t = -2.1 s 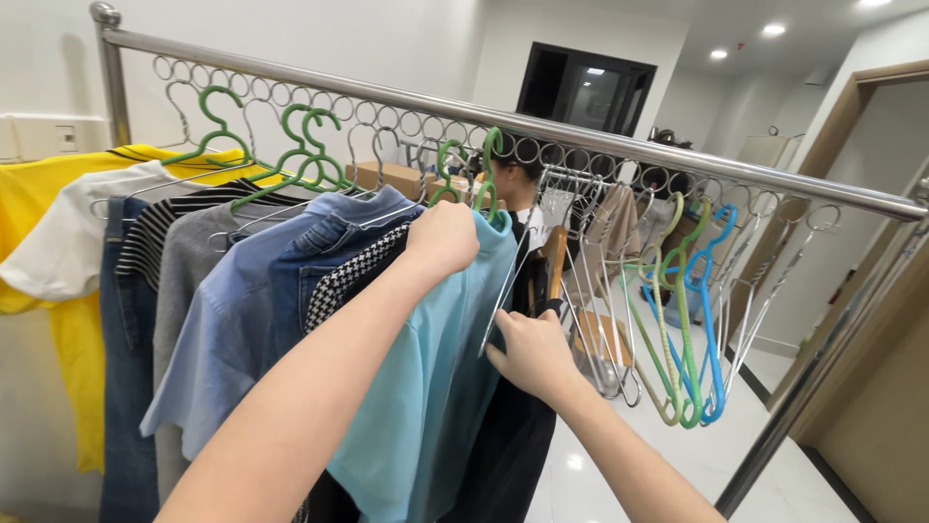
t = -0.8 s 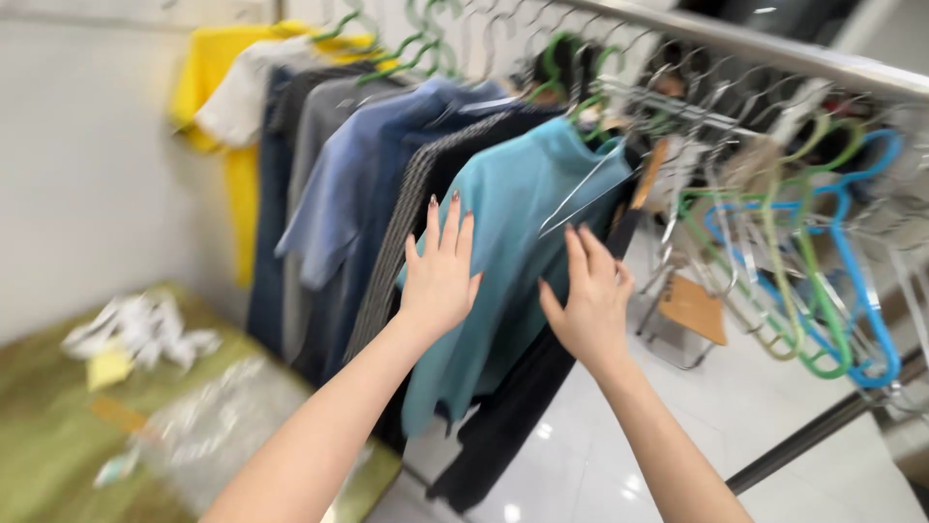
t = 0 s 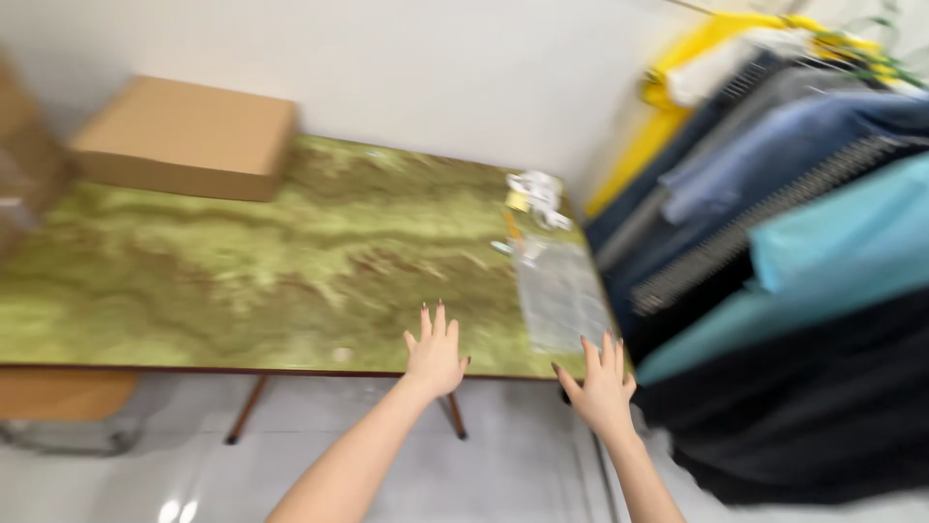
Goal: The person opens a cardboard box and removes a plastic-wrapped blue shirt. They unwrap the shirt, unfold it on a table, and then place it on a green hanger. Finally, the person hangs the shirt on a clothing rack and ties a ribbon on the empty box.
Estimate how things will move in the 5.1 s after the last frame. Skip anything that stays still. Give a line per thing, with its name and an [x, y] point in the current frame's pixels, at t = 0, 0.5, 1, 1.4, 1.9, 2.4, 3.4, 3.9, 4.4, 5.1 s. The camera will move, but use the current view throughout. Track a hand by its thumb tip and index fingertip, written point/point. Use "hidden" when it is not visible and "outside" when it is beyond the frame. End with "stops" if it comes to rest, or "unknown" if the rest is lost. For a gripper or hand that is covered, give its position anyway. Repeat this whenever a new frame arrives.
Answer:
cardboard box tied with ribbon: hidden outside outside outside outside outside outside [192, 188] [358, 239] [407, 209]
white ribbon with bow: hidden outside outside outside outside outside outside [236, 187] [390, 238] [426, 204]
yellow paper note: hidden outside outside outside outside outside outside [170, 144] [339, 201] [380, 188]
left hand: [468, 358]/[452, 325] [196, 350]/[171, 322] outside outside outside outside outside [24, 97]/[78, 105] [261, 159]/[282, 165] [335, 171]/[337, 176]
right hand: [557, 370]/[583, 342] [292, 328]/[322, 301] [66, 239]/[111, 218] outside outside outside [1, 108]/[40, 116] [254, 236]/[273, 243] [435, 289]/[444, 288] [479, 213]/[482, 211]

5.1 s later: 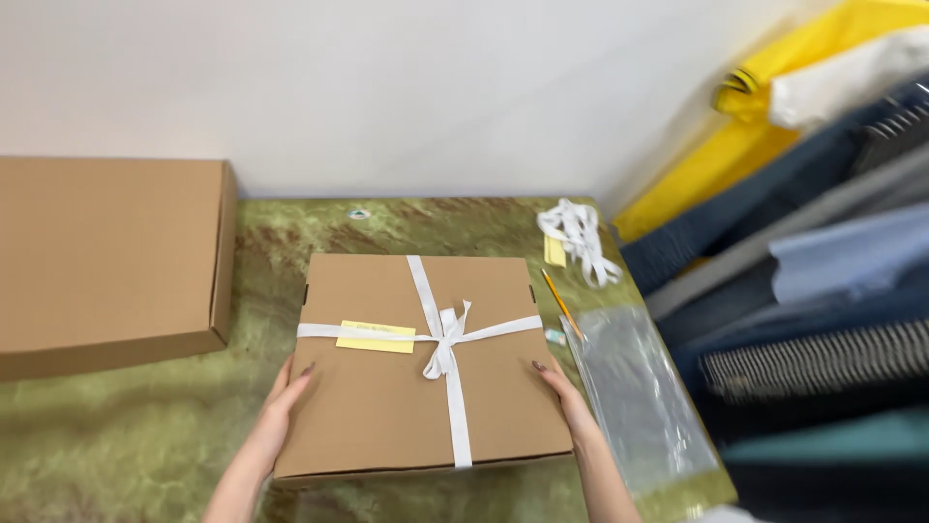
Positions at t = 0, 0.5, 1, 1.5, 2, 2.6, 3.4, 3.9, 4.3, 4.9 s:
yellow paper note: [376, 337] [388, 341] [387, 344] [384, 324] [559, 253] stops
left hand: [307, 371]/[306, 350] [366, 377]/[315, 358] [405, 371]/[384, 341] [405, 372]/[379, 337] [420, 346]/[392, 316] [421, 343]/[395, 316] [414, 351]/[391, 323] [414, 352]/[389, 324] stops
right hand: [541, 372]/[533, 346] [529, 308]/[544, 289] [409, 332]/[413, 326] [410, 319]/[414, 319] [572, 262]/[571, 264] [552, 274]/[552, 272] [503, 248]/[500, 250] [487, 282]/[499, 271] [466, 356]/[470, 359] [498, 384]/[496, 394]

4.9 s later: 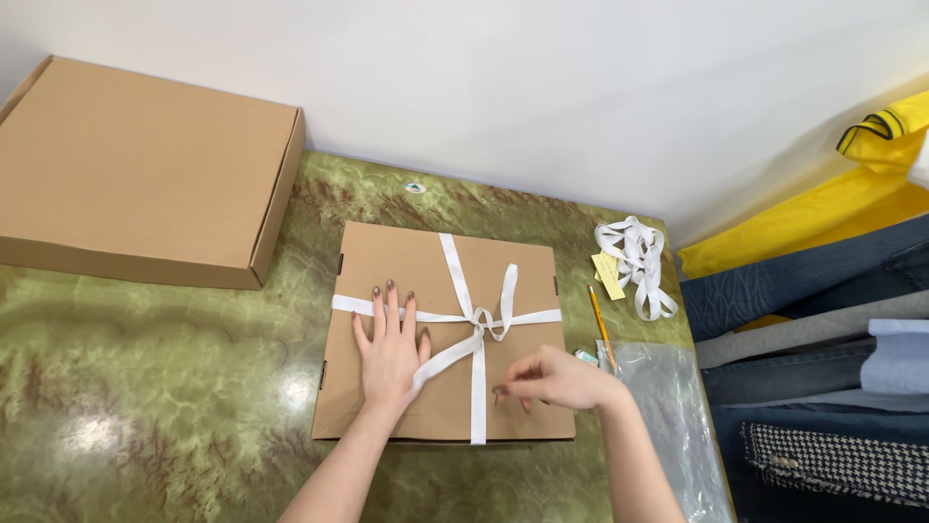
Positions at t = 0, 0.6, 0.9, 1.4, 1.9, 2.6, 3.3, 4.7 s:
left hand: [423, 333]/[411, 297] [450, 337]/[449, 329] [471, 334]/[470, 320] [470, 330]/[469, 317] [467, 332]/[466, 321] [467, 328]/[466, 318] [458, 330]/[459, 322] [466, 347]/[463, 329]
right hand: [508, 390]/[502, 400] [477, 339]/[482, 333] [487, 344]/[487, 341] [492, 341]/[491, 335] [484, 337]/[481, 327] [486, 338]/[489, 322] [488, 335]/[494, 315] [494, 338]/[493, 328]

